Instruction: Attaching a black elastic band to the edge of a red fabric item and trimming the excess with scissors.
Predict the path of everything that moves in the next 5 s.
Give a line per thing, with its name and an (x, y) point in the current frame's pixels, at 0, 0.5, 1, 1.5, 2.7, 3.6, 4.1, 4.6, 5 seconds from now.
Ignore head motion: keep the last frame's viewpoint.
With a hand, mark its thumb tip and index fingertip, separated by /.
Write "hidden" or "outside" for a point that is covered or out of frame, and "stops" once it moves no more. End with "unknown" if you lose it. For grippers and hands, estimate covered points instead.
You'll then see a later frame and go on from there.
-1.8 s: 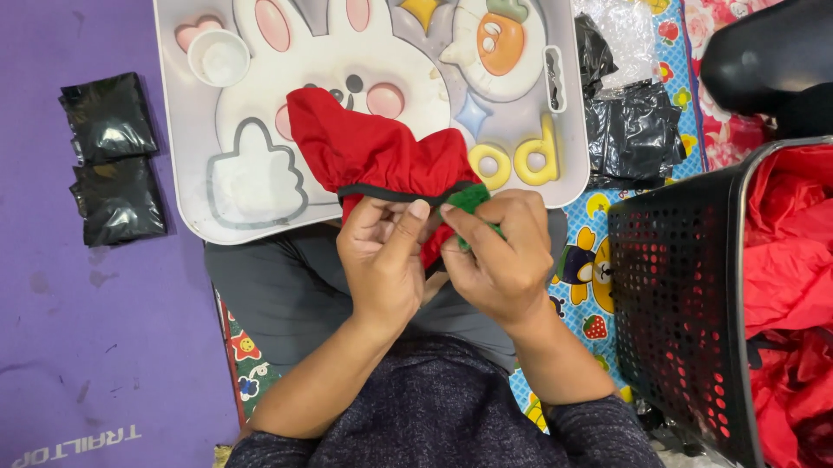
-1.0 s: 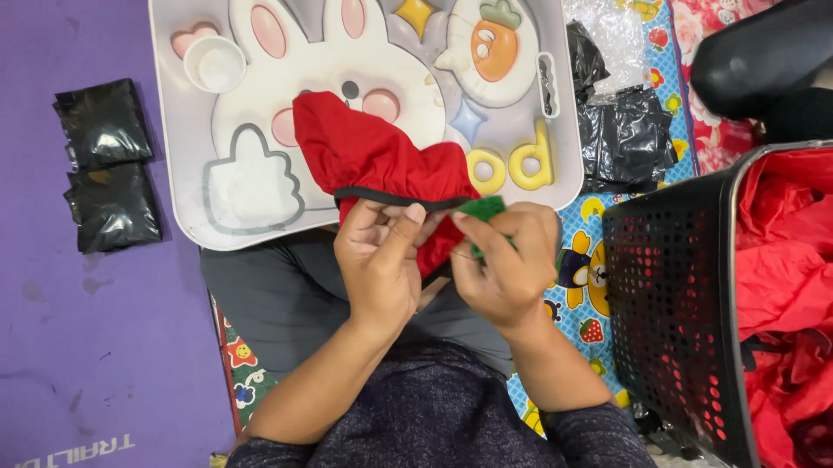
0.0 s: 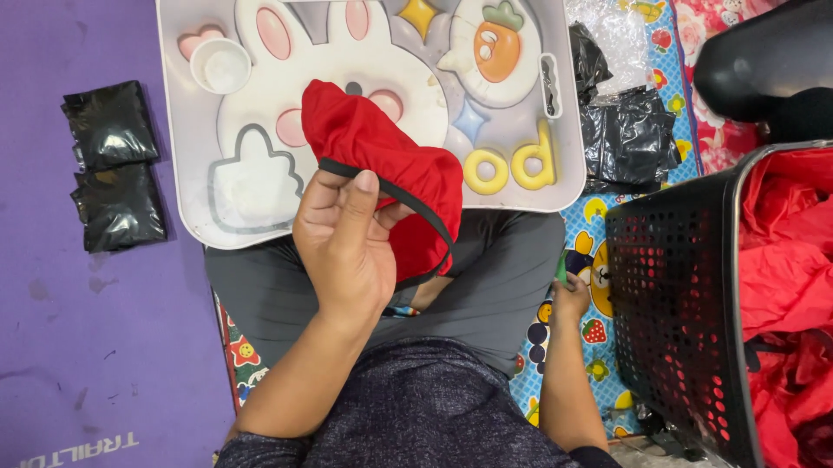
red fabric cover with black elastic trim: (388, 166) (398, 166) (405, 162) (316, 145) (344, 153) (334, 168) (341, 164) (376, 173) (373, 175)
left hand: (361, 179)/(365, 165) (383, 195)/(377, 182) (405, 182)/(406, 207) (255, 138)/(262, 175) (233, 193)/(249, 201) (397, 222)/(396, 209) (304, 188)/(312, 208) (318, 198)/(317, 216) (384, 232)/(348, 207)
right hand: (556, 277)/(568, 274) (584, 272)/(599, 278) (512, 176)/(508, 194) (541, 191)/(549, 192) (545, 186)/(533, 208) (436, 185)/(432, 194) (510, 171)/(502, 187) (583, 168)/(578, 192) (559, 171)/(558, 196)

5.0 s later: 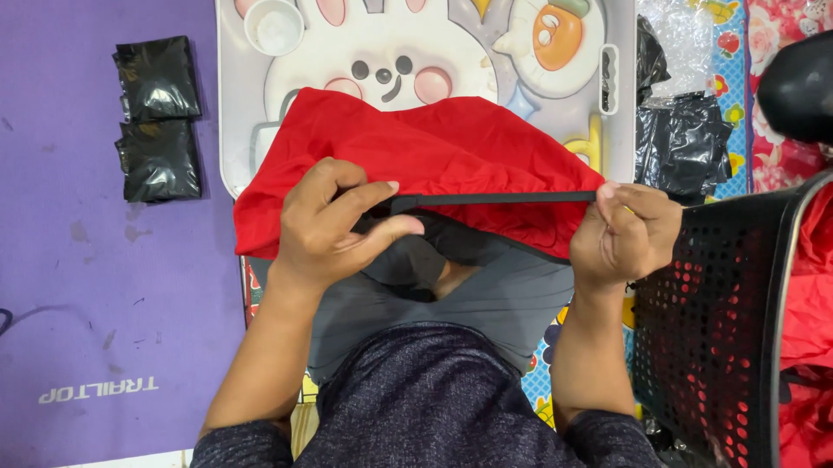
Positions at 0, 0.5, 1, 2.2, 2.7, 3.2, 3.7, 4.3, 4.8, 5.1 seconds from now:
red fabric cover with black elastic trim: (416, 159) (415, 157) (428, 163) (445, 171) (448, 171) (452, 172) (445, 167) (440, 166) (444, 168) (450, 169)
left hand: (422, 219)/(390, 189) (413, 200)/(411, 195) (444, 211)/(432, 194) (426, 201)/(430, 210) (423, 191)/(427, 209) (407, 185)/(433, 183) (423, 195)/(429, 210) (400, 187)/(394, 214) (380, 190)/(375, 207) (415, 187)/(414, 205)
right hand: (609, 177)/(605, 203) (584, 176)/(581, 194) (432, 234)/(462, 199) (457, 218)/(469, 205) (461, 211)/(458, 203) (475, 200)/(471, 194) (460, 210)/(467, 208) (527, 213)/(519, 235) (539, 212)/(530, 231) (496, 204)/(503, 213)

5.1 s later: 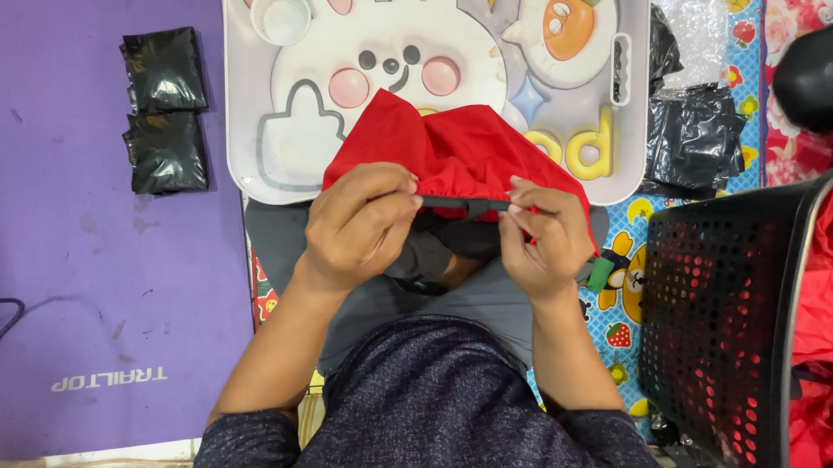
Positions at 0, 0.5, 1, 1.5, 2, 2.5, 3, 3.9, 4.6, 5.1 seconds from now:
red fabric cover with black elastic trim: (456, 162) (460, 159) (449, 158) (443, 161) (450, 165) (459, 171) (469, 174) (470, 179) (454, 200) (457, 202)
left hand: (420, 181)/(419, 200) (436, 184)/(458, 185) (430, 185)/(447, 189) (368, 172)/(362, 199) (320, 183)/(320, 206) (395, 182)/(387, 210) (365, 185)/(357, 212) (375, 169)/(355, 205) (354, 182)/(360, 226) (332, 181)/(331, 224)
right hand: (503, 198)/(510, 208) (456, 200)/(469, 195) (520, 201)/(526, 204) (545, 194)/(541, 220) (617, 196)/(600, 226) (488, 210)/(517, 217) (577, 196)/(572, 218) (569, 194)/(565, 210) (538, 205)/(538, 211) (634, 194)/(619, 220)

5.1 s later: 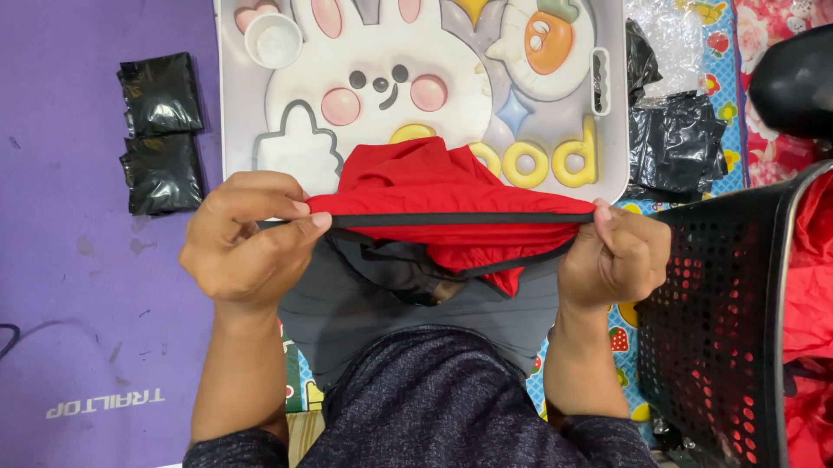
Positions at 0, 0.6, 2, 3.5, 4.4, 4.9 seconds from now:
red fabric cover with black elastic trim: (442, 208) (439, 217) (448, 208) (442, 207) (417, 198) (418, 176)
left hand: (322, 191)/(322, 232) (367, 179)/(374, 182) (371, 180)/(374, 203) (322, 180)/(326, 211) (448, 219)/(463, 202) (466, 167)/(469, 174)
right hand: (612, 195)/(599, 220) (562, 214)/(549, 217) (592, 204)/(585, 221) (607, 206)/(606, 222) (538, 214)/(543, 227) (515, 184)/(524, 183)

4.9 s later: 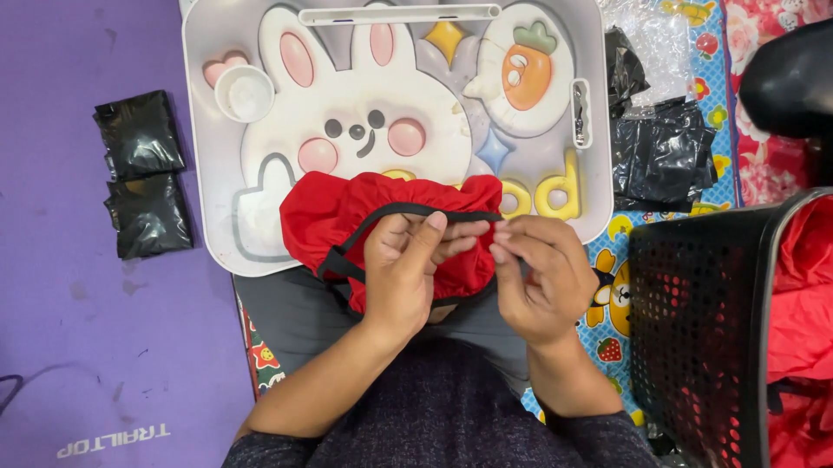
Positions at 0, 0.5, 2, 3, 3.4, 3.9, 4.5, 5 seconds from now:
red fabric cover with black elastic trim: (388, 227) (394, 212) (394, 215) (413, 213) (411, 215) (394, 212) (432, 220) (431, 219)
left hand: (439, 214)/(444, 219) (434, 214)/(441, 216) (428, 213)/(442, 221) (317, 187)/(320, 167) (380, 213)/(340, 171) (448, 239)/(422, 203) (410, 210)/(421, 197) (418, 214)/(434, 222)
right hand: (489, 237)/(499, 235) (474, 206)/(467, 203) (493, 205)/(497, 202) (535, 235)/(542, 243) (531, 242)/(540, 246) (455, 219)/(462, 221) (516, 209)/(501, 205) (494, 214)/(495, 201)

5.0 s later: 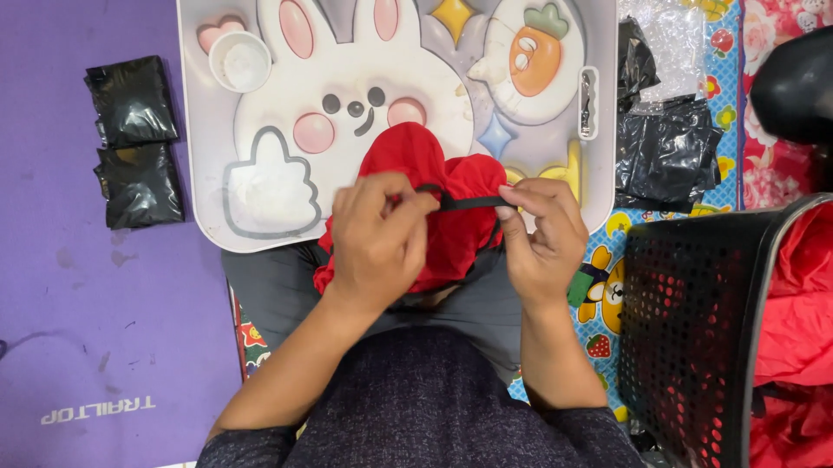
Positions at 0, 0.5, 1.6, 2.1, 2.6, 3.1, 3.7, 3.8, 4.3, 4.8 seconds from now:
red fabric cover with black elastic trim: (432, 202) (424, 203) (411, 192) (409, 188) (412, 193) (410, 191) stops
left hand: (418, 196)/(436, 205) (419, 240)/(429, 258) (390, 200)/(384, 199) (400, 199)/(396, 201) (401, 203)/(403, 205) (400, 200)/(397, 203) (392, 199)/(395, 209) (390, 202)/(395, 210) (393, 206)/(397, 209) (389, 215)/(397, 212)
right hand: (500, 199)/(502, 186) (506, 202)/(509, 191) (473, 214)/(471, 204) (462, 217)/(453, 212) (455, 204)/(467, 202) (467, 215)/(446, 212) (444, 217)/(450, 223) (446, 219)/(455, 222) (450, 216)/(454, 223) (452, 216)/(462, 215)

